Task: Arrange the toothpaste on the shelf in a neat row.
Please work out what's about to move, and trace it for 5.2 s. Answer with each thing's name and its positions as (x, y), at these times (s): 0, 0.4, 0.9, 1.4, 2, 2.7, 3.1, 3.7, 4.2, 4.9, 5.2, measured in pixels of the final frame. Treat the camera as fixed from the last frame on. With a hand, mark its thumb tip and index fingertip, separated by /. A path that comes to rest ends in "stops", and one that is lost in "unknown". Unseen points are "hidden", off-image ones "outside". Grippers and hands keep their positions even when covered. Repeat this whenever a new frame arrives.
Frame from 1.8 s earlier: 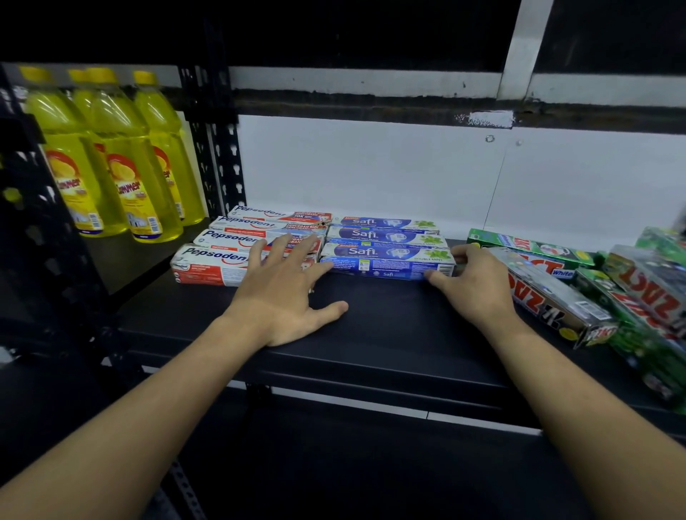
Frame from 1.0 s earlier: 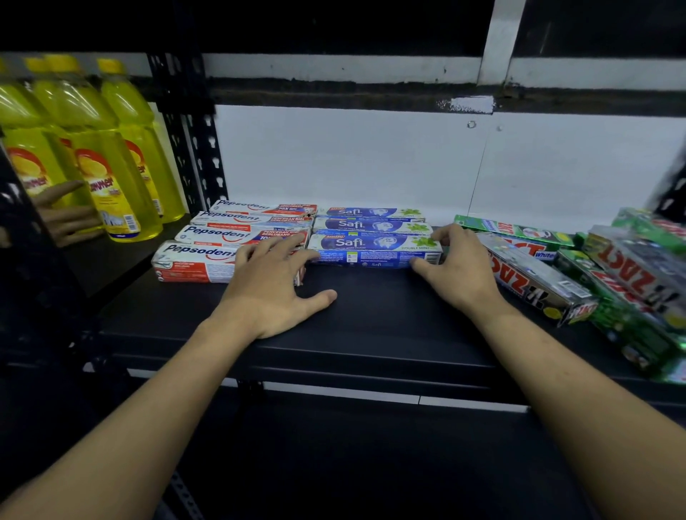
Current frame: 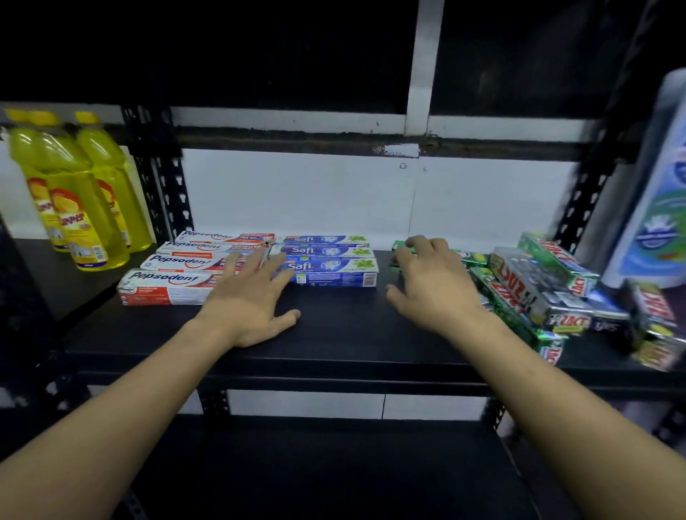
blue Safi toothpaste box: (602, 311) (605, 303) (608, 295) (606, 295) (639, 275) (588, 217) (368, 281) (334, 327) (334, 323) (324, 289) (323, 289)
left hand: (303, 308)/(295, 266) (487, 319)/(466, 275) (482, 303)/(472, 282) (481, 303)/(472, 283) (483, 302)/(473, 282) (460, 288)/(432, 237) (308, 307)/(282, 263) (285, 322)/(260, 298) (285, 338)/(270, 303) (276, 297)/(255, 263) (267, 293)/(257, 270)
right hand: (387, 283)/(398, 254) (508, 262)/(518, 234) (600, 308)/(619, 293) (583, 313)/(598, 291) (640, 268)/(647, 256) (634, 234)/(638, 212) (466, 272)/(456, 256) (407, 322)/(413, 290) (388, 337)/(399, 297) (365, 299)/(377, 275) (372, 296)/(387, 282)

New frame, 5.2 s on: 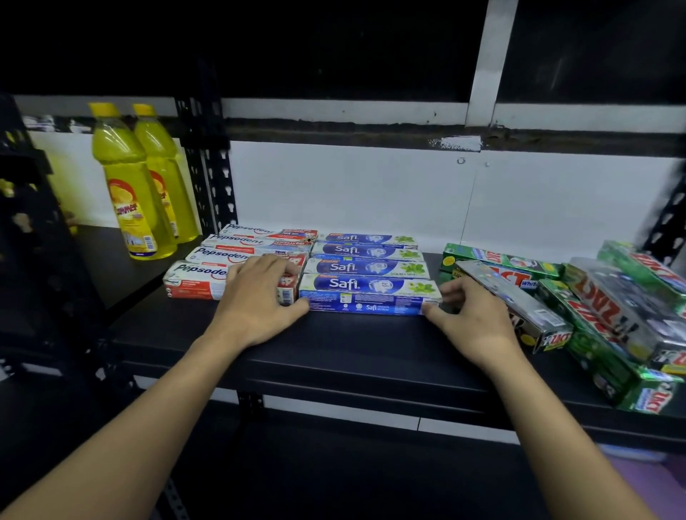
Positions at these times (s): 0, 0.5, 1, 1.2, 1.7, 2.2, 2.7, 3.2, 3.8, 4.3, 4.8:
silver Zact Smokers toothpaste box: (514, 303) (514, 303) (514, 303) (514, 303) (514, 303) (514, 303) (514, 303) (514, 303) (514, 303) (501, 318) (495, 312)
silver Zact toothpaste box: (627, 313) (627, 313) (627, 313) (627, 313) (627, 313) (627, 313) (627, 313) (627, 313) (627, 313) (619, 297) (667, 298)
left hand: (308, 295)/(299, 268) (306, 292)/(298, 268) (301, 292)/(302, 268) (301, 293)/(303, 274) (299, 291)/(301, 273) (307, 293)/(310, 276) (312, 296)/(317, 268) (311, 293)/(317, 274) (322, 296)/(317, 279) (560, 310)/(524, 279) (550, 321)/(526, 294)
right hand: (423, 306)/(440, 291) (428, 306)/(434, 294) (429, 305)/(433, 293) (430, 305)/(432, 295) (430, 304)/(432, 295) (430, 300)/(428, 286) (428, 299)/(427, 277) (415, 309)/(415, 278) (502, 352)/(517, 328) (633, 341)/(668, 299) outside

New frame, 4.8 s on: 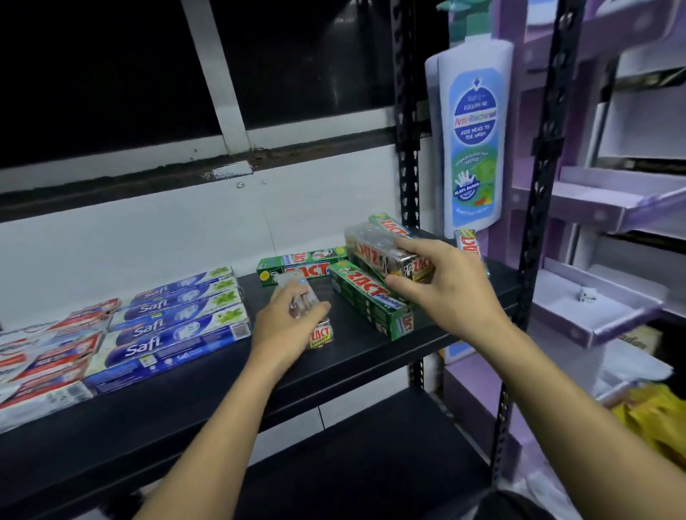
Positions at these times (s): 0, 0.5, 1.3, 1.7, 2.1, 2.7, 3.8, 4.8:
silver Zact Smokers toothpaste box: (303, 307) (303, 308) (291, 330) (261, 353) (249, 363) stops
silver Zact toothpaste box: (386, 252) (453, 238) (427, 280) stops
green Zact Whitening toothpaste box: (302, 265) (302, 265) (302, 265) (302, 265) (302, 265) (302, 265) (292, 265) (276, 263)
green Zact Whitening toothpaste box: (371, 298) (371, 298) (366, 299) (352, 310) (349, 315) (322, 322) (262, 318) (262, 318)
left hand: (326, 300)/(311, 284) (349, 308)/(319, 289) (293, 356)/(300, 324) (225, 380)/(247, 363) (206, 346)/(213, 324) (156, 341)/(175, 328) (161, 340)/(180, 334) (165, 340)/(183, 332)
right hand: (388, 278)/(397, 235) (437, 262)/(460, 231) (377, 324)/(384, 301) (390, 321)/(381, 305) (410, 337)/(394, 323) (344, 305)/(341, 294) (301, 265)/(300, 252) (273, 263)/(275, 251)

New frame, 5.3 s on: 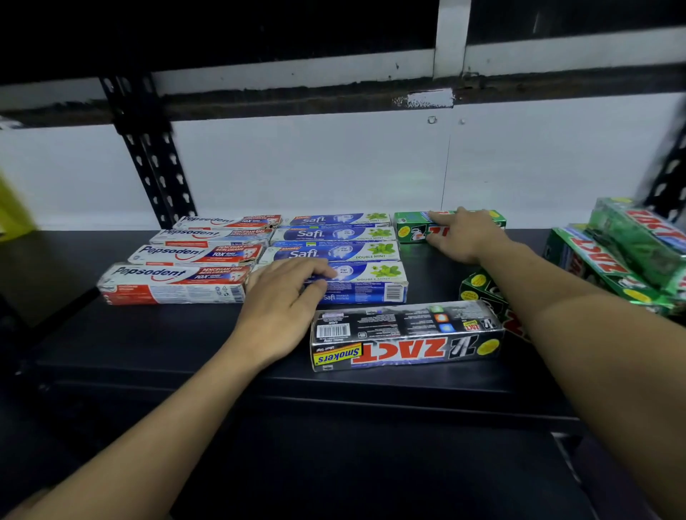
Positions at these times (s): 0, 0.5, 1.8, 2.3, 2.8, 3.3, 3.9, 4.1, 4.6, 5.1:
green Zact Whitening toothpaste box: (641, 240) (641, 240) (641, 240) (641, 240) (648, 236) (502, 246) (494, 250) (492, 251) (474, 255) (465, 250)
right hand: (428, 231)/(430, 211) (431, 231)/(427, 211) (422, 209)/(423, 176) (613, 223)/(614, 195) (671, 263)/outside (563, 278)/(536, 235) (532, 263)/(534, 237) (523, 261)/(526, 251) (530, 265)/(531, 238) (458, 251)/(488, 254)

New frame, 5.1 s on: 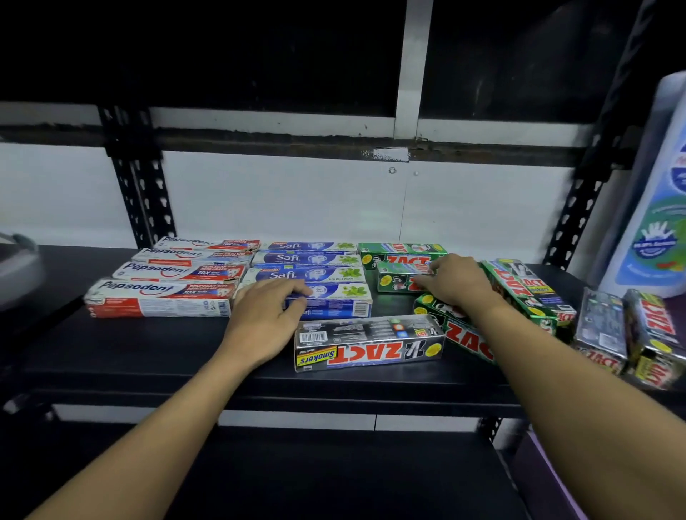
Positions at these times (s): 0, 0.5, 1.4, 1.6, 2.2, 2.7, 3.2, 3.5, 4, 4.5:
green Zact Whitening toothpaste box: (418, 277) (406, 269) (406, 267) (406, 266) (406, 266) (413, 265) stops
green Zact Whitening toothpaste box: (463, 329) (463, 329) (463, 329) (463, 329) (463, 329) (463, 329) (463, 329) (504, 341) (513, 331) (478, 337)
left hand: (301, 293)/(310, 288) (301, 293)/(311, 288) (302, 296)/(311, 290) (303, 293)/(311, 290) (304, 293)/(312, 290) (302, 294)/(309, 290) (302, 294)/(311, 288) (302, 294)/(310, 288) (304, 295)/(312, 291) (319, 309)/(325, 297)
right hand: (412, 276)/(435, 280) (403, 267)/(422, 266) (407, 268)/(442, 259) (406, 268)/(442, 260) (406, 267)/(442, 260) (463, 262)/(466, 252) (513, 294)/(517, 285) (482, 316)/(482, 299) (479, 316)/(479, 282) (499, 343)/(460, 321)

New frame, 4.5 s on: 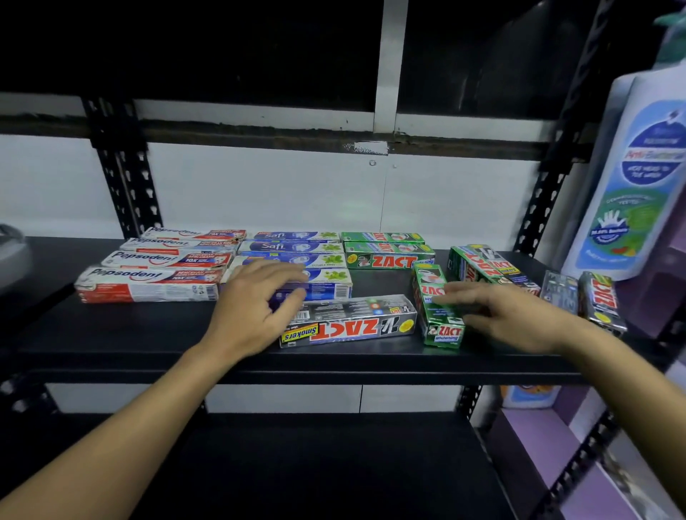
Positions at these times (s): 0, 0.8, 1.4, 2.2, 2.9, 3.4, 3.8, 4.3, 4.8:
silver Zact Smokers toothpaste box: (348, 321) (300, 326) (333, 311) stops
green Zact Whitening toothpaste box: (435, 305) (392, 284) (392, 271) stops
left hand: (301, 289)/(307, 279) (264, 328)/(271, 303) (302, 288)/(300, 274) (276, 260)/(280, 269) (279, 258)/(280, 275) (278, 259)/(278, 275) (279, 259)/(280, 276) (274, 258)/(278, 264) (273, 267)/(278, 267)
right hand: (464, 318)/(430, 299) (381, 297)/(393, 277) (402, 279)/(404, 263) (403, 269)/(408, 256) (411, 271)/(434, 256) (412, 270)/(435, 256) (416, 265)/(437, 254) stops

